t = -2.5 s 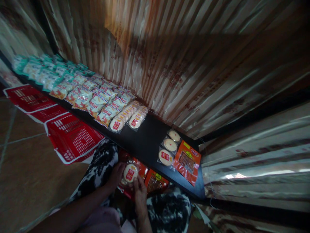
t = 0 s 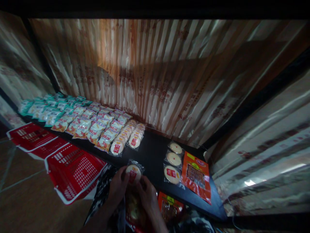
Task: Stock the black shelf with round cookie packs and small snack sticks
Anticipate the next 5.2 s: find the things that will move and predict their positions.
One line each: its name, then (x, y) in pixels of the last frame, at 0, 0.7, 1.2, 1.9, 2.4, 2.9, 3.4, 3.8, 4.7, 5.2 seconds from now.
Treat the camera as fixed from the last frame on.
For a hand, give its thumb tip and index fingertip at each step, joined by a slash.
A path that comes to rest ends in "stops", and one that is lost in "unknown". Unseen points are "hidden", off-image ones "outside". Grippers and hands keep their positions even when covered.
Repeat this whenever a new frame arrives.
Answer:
round cookie pack with red label: (133, 174) (133, 163) (133, 158) (133, 152) (133, 148) stops
left hand: (128, 173)/(128, 168) (128, 163)/(127, 158) (130, 164)/(128, 154) (131, 160)/(131, 150) (132, 157)/(132, 148) stops
right hand: (136, 181)/(135, 180) (137, 169)/(135, 169) (137, 163)/(136, 165) (138, 156)/(136, 157) (138, 151)/(137, 152) (138, 150)/(137, 149) (137, 150)/(139, 146) stops

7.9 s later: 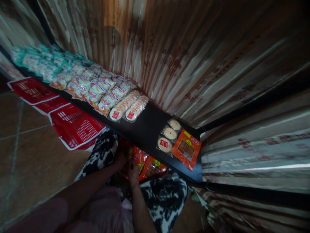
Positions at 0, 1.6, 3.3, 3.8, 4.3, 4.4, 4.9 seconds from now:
left hand: (126, 156)/(128, 153) (131, 157)/(134, 150) unknown
right hand: (131, 163)/(128, 159) (132, 148)/(129, 147) (129, 164)/(130, 160) (128, 167)/(127, 161) (127, 162)/(129, 161) (128, 162)/(129, 161) (136, 161)/(136, 158)

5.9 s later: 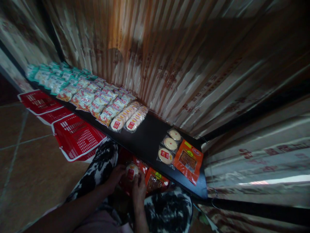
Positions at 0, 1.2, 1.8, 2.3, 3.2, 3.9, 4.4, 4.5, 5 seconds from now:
round cookie pack with red label: (132, 172) (127, 166) (127, 145) (129, 139) (130, 131) (130, 128) stops
left hand: (125, 172)/(126, 169) (122, 163)/(123, 161) (120, 145)/(122, 141) (123, 139)/(126, 134) (125, 142)/(129, 134) (126, 138)/(130, 132) (128, 137)/(132, 130) stops
right hand: (138, 175)/(138, 171) (133, 170)/(134, 165) (132, 151)/(132, 147) (133, 144)/(134, 141) (135, 134)/(135, 133) (135, 131)/(135, 129) (135, 131)/(136, 129) (135, 131)/(138, 128) (138, 128)/(141, 126)

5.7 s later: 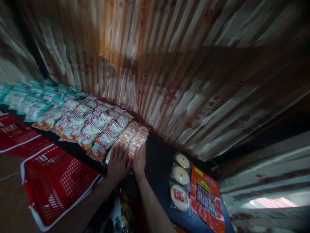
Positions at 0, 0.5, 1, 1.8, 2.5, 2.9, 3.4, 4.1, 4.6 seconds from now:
left hand: (130, 160)/(129, 149) (131, 160)/(131, 149) (131, 160)/(131, 149) (131, 160)/(131, 149) (132, 186)/(139, 176) outside/(150, 230) (128, 225)/(131, 217) outside/(136, 231) (128, 230)/(133, 230)
right hand: (139, 149)/(143, 145) (142, 143)/(145, 139) (148, 136)/(148, 135) (150, 140)/(149, 138) (165, 196)/(159, 182) outside/(153, 225) outside/(133, 232) unknown

